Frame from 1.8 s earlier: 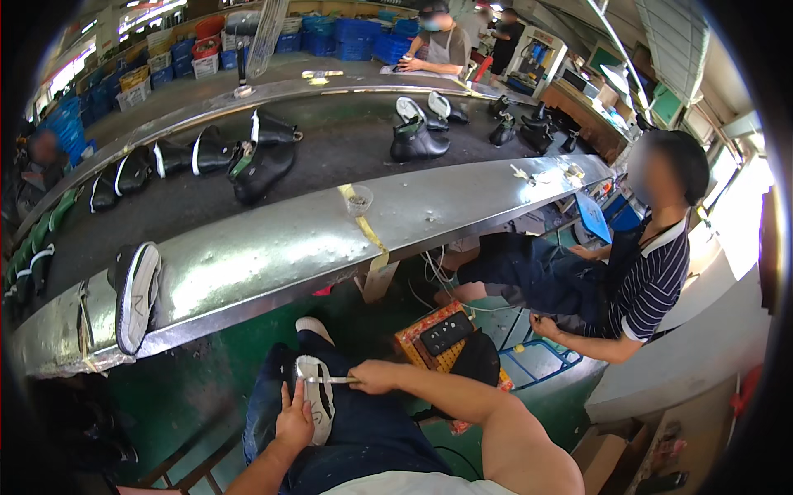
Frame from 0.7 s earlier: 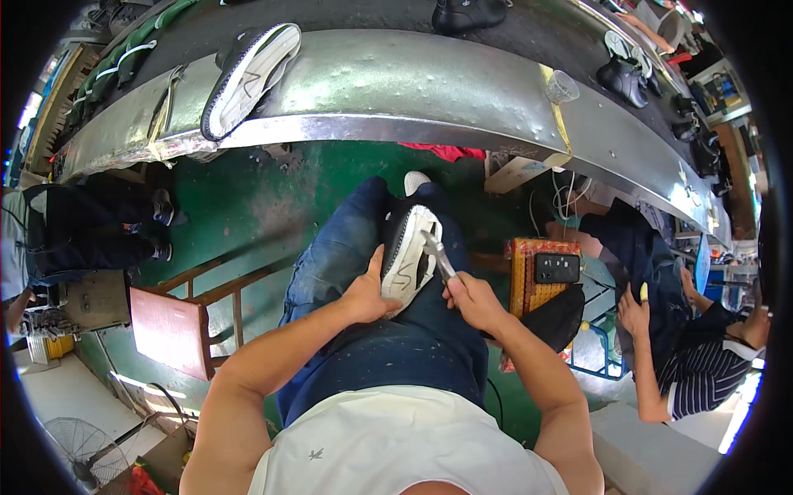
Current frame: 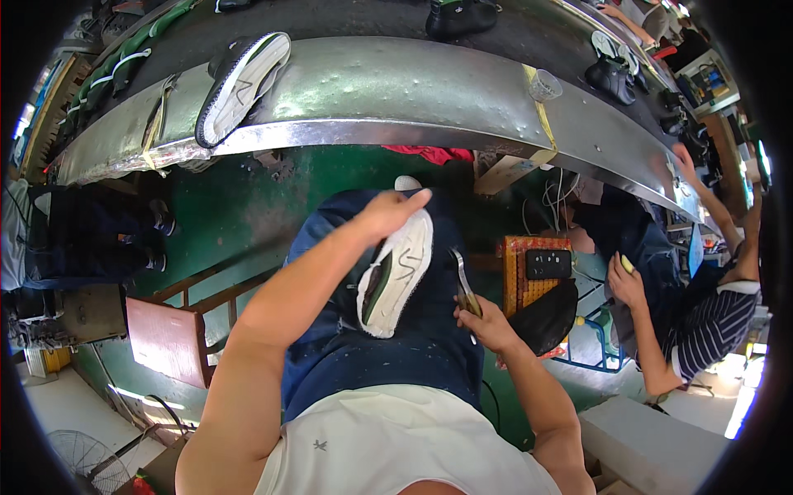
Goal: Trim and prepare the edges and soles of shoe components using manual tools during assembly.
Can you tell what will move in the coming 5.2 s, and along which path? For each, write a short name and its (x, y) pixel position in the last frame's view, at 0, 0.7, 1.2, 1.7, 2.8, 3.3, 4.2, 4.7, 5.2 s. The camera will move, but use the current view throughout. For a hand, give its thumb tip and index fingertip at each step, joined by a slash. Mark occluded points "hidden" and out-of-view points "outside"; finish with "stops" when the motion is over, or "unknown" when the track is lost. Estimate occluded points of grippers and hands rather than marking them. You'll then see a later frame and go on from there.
metal lasting pliers: (465, 287) (448, 281) (431, 286) (442, 262) (443, 245) (431, 303) (428, 311) (452, 315) (449, 289)
black ankle boot with cord: (395, 272) (419, 270) (412, 259) (418, 255) (420, 261) (417, 262) (412, 263) (425, 268) (420, 263)
left hand: (419, 202)/(410, 215) (396, 262)/(395, 249) (408, 267)/(394, 242) (417, 267)/(394, 227) (419, 264)/(397, 225) (425, 265)/(404, 227) (415, 267)/(396, 225) (415, 298)/(391, 252) (418, 287)/(392, 239)
right hand: (461, 310)/(456, 304) (467, 307)/(473, 297) (436, 307)/(441, 298) (441, 283)/(444, 288) (447, 261)/(453, 272) (449, 322)/(457, 308) (439, 330)/(448, 320) (460, 340)/(466, 338) (455, 309)/(452, 318)

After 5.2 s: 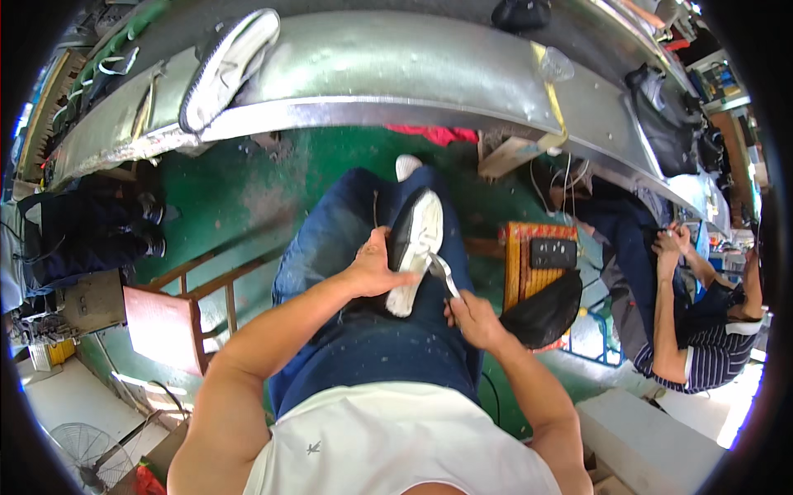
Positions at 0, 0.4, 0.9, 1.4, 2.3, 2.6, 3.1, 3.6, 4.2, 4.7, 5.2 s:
metal lasting pliers: (446, 278) (449, 280) (446, 268) (447, 265) (458, 273) (437, 269) (391, 265) (394, 250) (412, 231) (419, 248) (440, 284)
black ankle boot with cord: (415, 251) (394, 193) outside outside stops
black ankle boot with white insole: (229, 69) (229, 69) (229, 69) (227, 80) (390, 251) (382, 257) (363, 266) (368, 266) (376, 263) (386, 257) (408, 248)
left hand: (413, 276)/(386, 225) (393, 165)/(392, 164) outside (248, 51)/(222, 27) (391, 245)/(367, 211) (396, 221)/(391, 192) (353, 241)/(341, 196) (356, 233)/(356, 203) (367, 233)/(369, 202) (355, 269)/(354, 232) (400, 287)/(373, 243)
right hand: (452, 299)/(449, 308) (457, 292)/(443, 304) (456, 278)/(440, 294) (457, 275)/(439, 291) (453, 285)/(443, 294) (436, 303)/(433, 295) (399, 299)/(389, 297) (398, 278)/(401, 266) (411, 275)/(412, 275) (395, 279)/(412, 267) (451, 311)/(452, 293)

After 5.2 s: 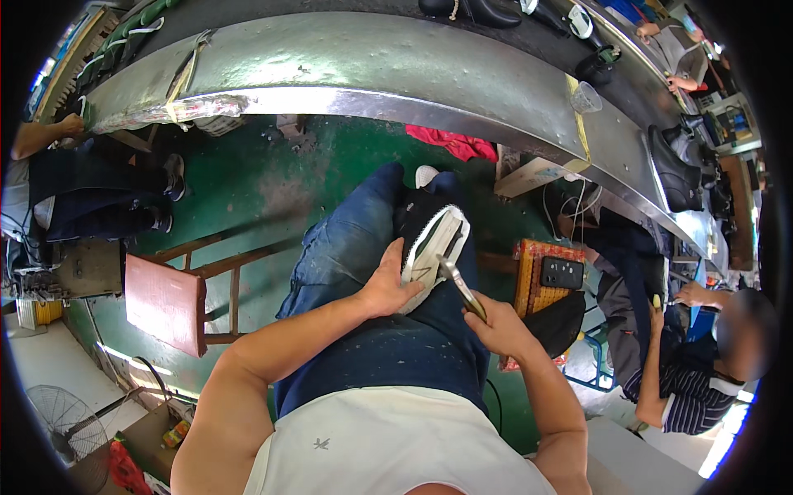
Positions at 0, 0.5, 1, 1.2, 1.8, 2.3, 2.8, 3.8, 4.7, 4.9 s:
metal lasting pliers: (461, 287) (446, 268) (427, 276) (443, 264) (465, 244) (434, 233) (475, 264) (483, 261) (462, 262) (460, 266)
left hand: (421, 285)/(398, 240) (411, 270)/(402, 247) (393, 232)/(395, 237) (398, 232)/(398, 228) (414, 254)/(418, 221) (404, 265)/(387, 236) (402, 286)/(394, 226) (409, 227)/(419, 237) (418, 253)/(411, 235) (424, 269)/(409, 230)
right hand: (469, 313)/(470, 297) (462, 296)/(474, 288) (435, 303)/(441, 290) (454, 286)/(460, 269) (470, 264)/(474, 269) (448, 257)/(453, 263) (474, 282)/(460, 285) (475, 296)/(473, 289) (490, 278)/(496, 269) (482, 269)/(475, 257)

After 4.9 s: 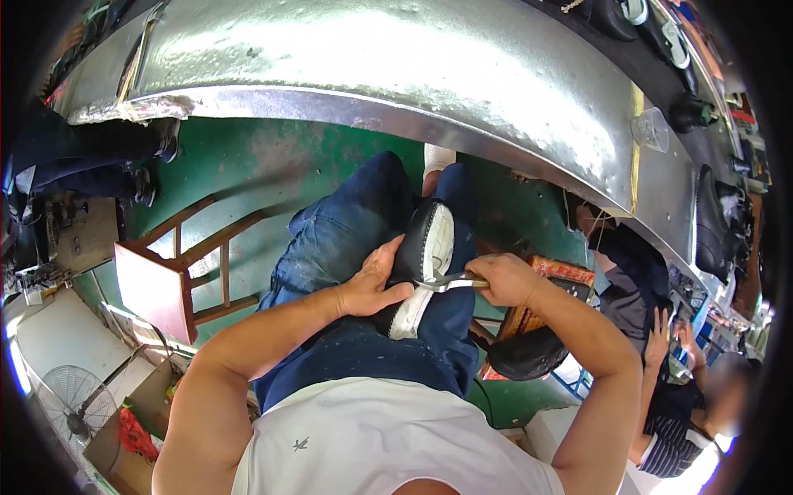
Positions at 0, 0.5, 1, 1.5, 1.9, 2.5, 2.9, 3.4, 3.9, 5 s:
metal lasting pliers: (454, 282) (471, 300) (444, 275) (459, 284) (459, 245) (442, 263) (442, 315) (452, 313) (468, 276) (530, 2)
black ankle boot with white insole: (420, 266) (437, 276) (424, 259) (424, 261) (424, 265) (428, 259) (421, 262) (421, 261) (424, 254) outside
left hand: (410, 290)/(400, 234) (439, 298)/(429, 232) (422, 271)/(400, 217) (420, 267)/(431, 229) (425, 267)/(436, 234) (428, 265)/(394, 215) (428, 272)/(405, 215) (422, 282)/(394, 223) (430, 270)/(405, 222) outside
right hand: (477, 289)/(472, 274) (475, 323)/(477, 297) (438, 303)/(442, 307) (462, 310)/(449, 311) (466, 251)/(459, 269) (457, 284)/(461, 283) (455, 340)/(463, 332) (459, 339)/(465, 338) (470, 290)/(454, 292) (543, 35)/(561, 21)

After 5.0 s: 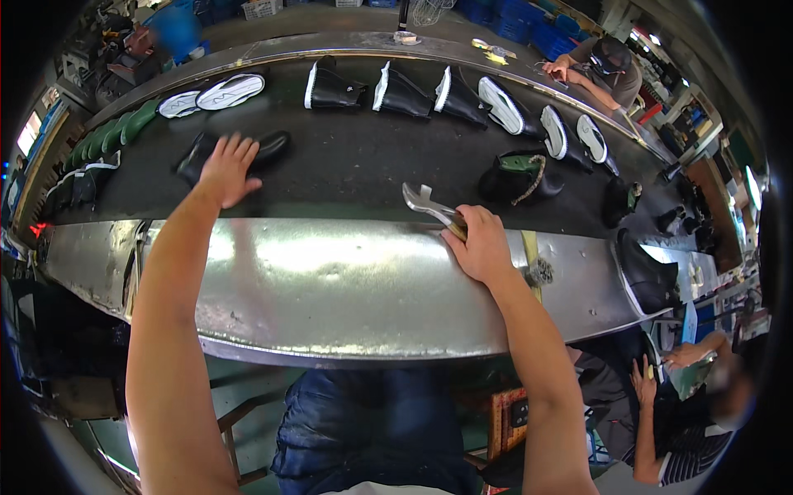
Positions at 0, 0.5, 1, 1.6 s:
metal lasting pliers: (434, 210) (430, 216) (418, 214) (402, 214)
left hand: (260, 175)/(255, 135) (375, 106)/(360, 104) (390, 96)/(381, 103) (415, 92)/(387, 101)
right hand: (449, 238)/(461, 217) (441, 240)/(454, 216) (433, 240)/(446, 214) (421, 241)/(434, 215)

